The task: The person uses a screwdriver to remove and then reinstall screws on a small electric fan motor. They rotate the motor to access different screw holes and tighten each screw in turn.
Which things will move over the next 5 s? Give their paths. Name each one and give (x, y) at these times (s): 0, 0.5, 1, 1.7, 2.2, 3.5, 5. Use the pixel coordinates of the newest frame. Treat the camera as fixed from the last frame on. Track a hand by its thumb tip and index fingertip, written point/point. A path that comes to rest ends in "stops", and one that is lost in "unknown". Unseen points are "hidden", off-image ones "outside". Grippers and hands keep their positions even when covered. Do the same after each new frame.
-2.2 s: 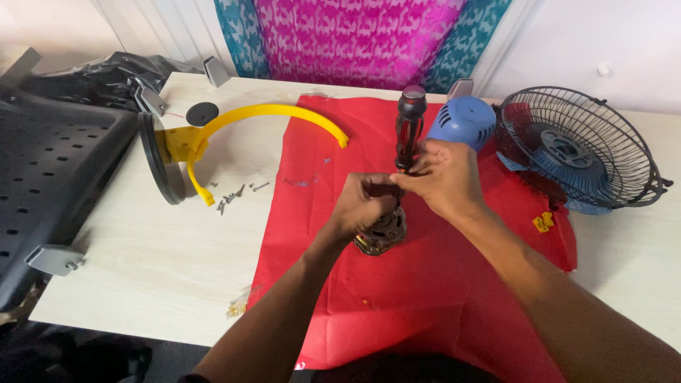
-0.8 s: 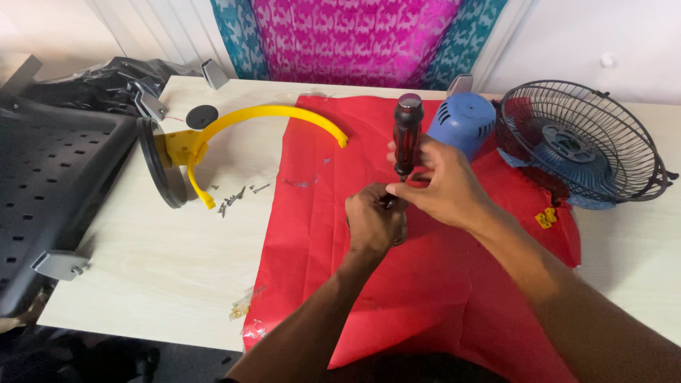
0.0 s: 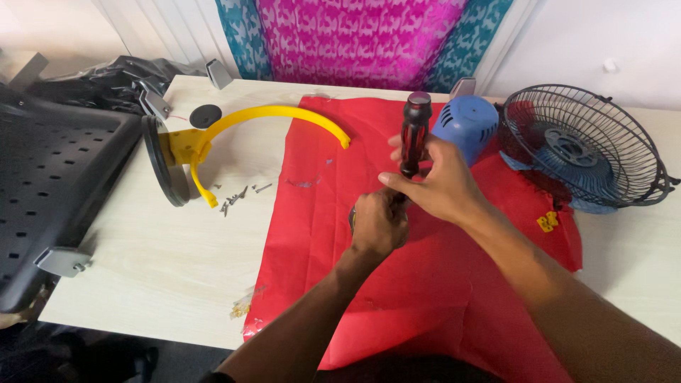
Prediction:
red and black screwdriver: (412, 148) (401, 157) (413, 161) (410, 156) (419, 153) (430, 156) (424, 156)
left hand: (399, 203)/(405, 197) (413, 194)/(404, 213) (409, 196)/(403, 204) (406, 196)/(406, 194) (407, 201)/(411, 200) (420, 208)/(411, 197) (405, 204)/(411, 205)
right hand: (386, 178)/(394, 146) (385, 183)/(390, 164) (388, 180)/(392, 156) (385, 178)/(416, 165) (386, 179)/(400, 162) (415, 185)/(404, 161) (399, 185)/(419, 156)

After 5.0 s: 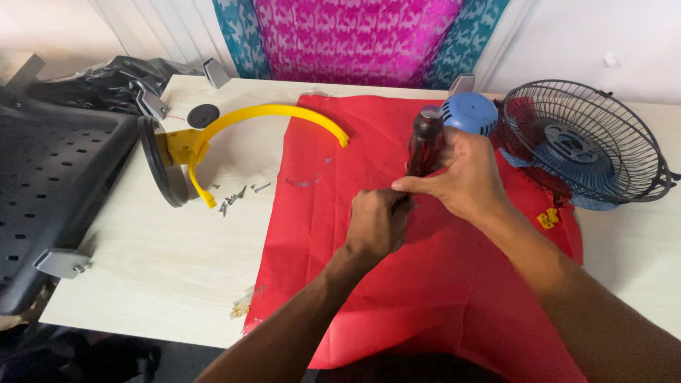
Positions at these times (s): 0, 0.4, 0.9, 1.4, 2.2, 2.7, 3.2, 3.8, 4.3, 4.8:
left hand: (404, 203)/(410, 203) (403, 208)/(414, 200) (410, 207)/(405, 209) (401, 210)/(410, 204) (402, 207)/(406, 205) (405, 211)/(416, 207) (419, 206)/(412, 199) (404, 207)/(410, 202) (428, 211)/(407, 202) (416, 203)/(409, 205)
right hand: (398, 183)/(417, 154) (392, 175)/(420, 153) (404, 187)/(406, 160) (391, 173)/(422, 155) (392, 185)/(405, 159) (401, 177)/(427, 158) (411, 192)/(406, 167) (398, 175)/(429, 159) (414, 191)/(401, 153) (402, 186)/(420, 153)

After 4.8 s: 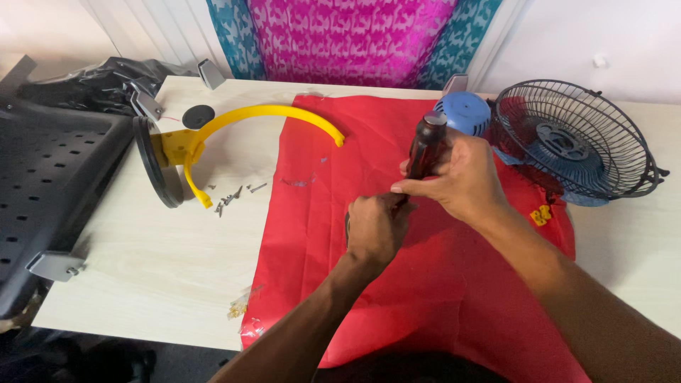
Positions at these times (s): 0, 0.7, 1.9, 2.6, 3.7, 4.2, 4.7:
red and black screwdriver: (422, 157) (426, 161) (434, 169) (417, 168) (417, 168) (425, 177) (427, 178)
round metal fan motor: (375, 228) (377, 229) (379, 244) (376, 238) (378, 239) (375, 244) (379, 251)
left hand: (412, 201)/(405, 203) (412, 205)/(411, 203) (400, 215)/(416, 208) (405, 209)/(403, 212) (409, 213)/(405, 212) (397, 223)/(408, 215) (402, 216)/(401, 221)
right hand: (398, 184)/(415, 151) (399, 185)/(403, 165) (399, 183)/(425, 171) (393, 193)/(405, 173) (404, 198)/(396, 178) (397, 193)/(421, 181) (393, 198)/(409, 183)

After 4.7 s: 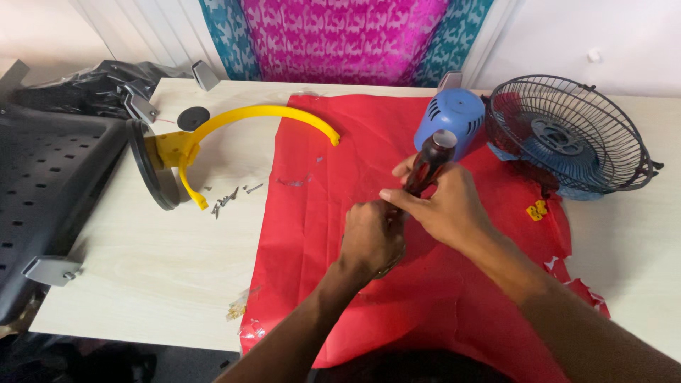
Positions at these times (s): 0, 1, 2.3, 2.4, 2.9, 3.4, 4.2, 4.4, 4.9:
red and black screwdriver: (421, 176) (410, 176) (453, 146) (451, 147) (444, 148) (441, 146) (429, 146) (427, 148) (442, 153)
round metal fan motor: (376, 250) (380, 248) (384, 217) stops
left hand: (398, 215)/(398, 219) (405, 231)/(397, 230) (394, 203)/(383, 202) (395, 204)/(383, 199) (398, 207)/(388, 201) (419, 203)/(412, 179) (415, 193)/(411, 198) (414, 194)/(412, 198) (419, 202)/(414, 199)
right hand: (388, 197)/(404, 181) (385, 192)/(419, 187) (425, 158)/(434, 146) (423, 160)/(433, 148) (416, 161)/(426, 150) (409, 162)/(424, 152) (412, 175)/(418, 155) (406, 170)/(418, 150) (408, 168)/(417, 163)

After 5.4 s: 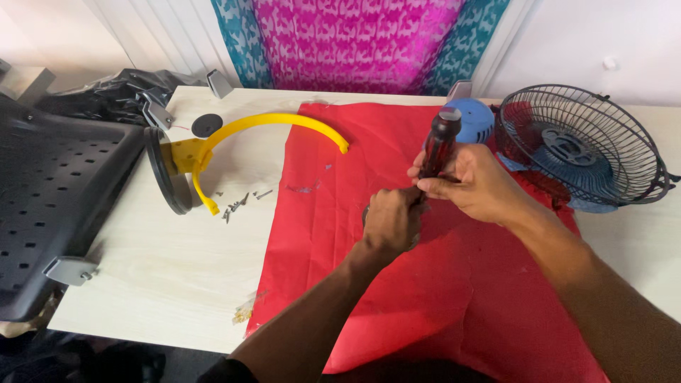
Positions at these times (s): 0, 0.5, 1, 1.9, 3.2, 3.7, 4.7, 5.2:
red and black screwdriver: (435, 154) (446, 164) (449, 154) (449, 158) (447, 170) (444, 173) (446, 170) (439, 174)
round metal fan motor: (393, 224) (390, 229) (398, 235) (392, 230) (398, 249) (394, 242) stops
left hand: (421, 204)/(423, 198) (415, 207)/(421, 202) (412, 224)/(413, 193) (429, 213)/(426, 206) (421, 217)/(424, 206) (420, 217)/(427, 212) (422, 222)/(427, 222) (421, 220)/(424, 218)
right hand: (421, 185)/(415, 170) (415, 178)/(434, 180) (423, 175)/(419, 158) (427, 188)/(427, 182) (430, 197)/(418, 175) (418, 194)/(433, 184) (429, 199)/(426, 181) (415, 191)/(441, 181)

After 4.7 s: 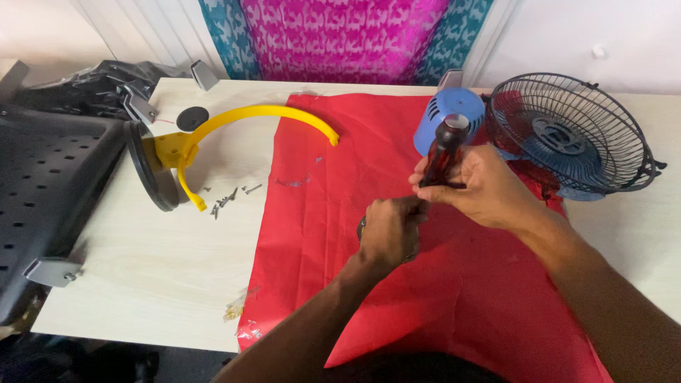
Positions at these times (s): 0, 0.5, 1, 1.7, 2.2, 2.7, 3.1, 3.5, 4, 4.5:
red and black screwdriver: (439, 162) (428, 165) (459, 134) (410, 199) (401, 197) (400, 197) (400, 197) (377, 189) stops
round metal fan motor: (388, 235) (386, 235) (396, 234) (386, 239) (386, 239) (386, 239) (386, 239) (386, 239) (386, 239) (375, 222)
left hand: (416, 215)/(421, 214) (415, 212)/(417, 211) (412, 235)/(401, 203) (295, 196)/(290, 188) (236, 210)/(238, 190) (241, 207)/(240, 187) (246, 205)/(238, 192) (277, 205)/(276, 193) (347, 209)/(342, 220) (371, 220)/(364, 211)
right hand: (423, 191)/(419, 173) (408, 183)/(434, 172) (436, 143)/(446, 135) (418, 215)/(431, 211) (412, 213)/(420, 202) (414, 214)/(419, 200) (414, 216)/(421, 196) (407, 197)/(415, 180) (396, 276)/(374, 207) (380, 253)/(375, 197)

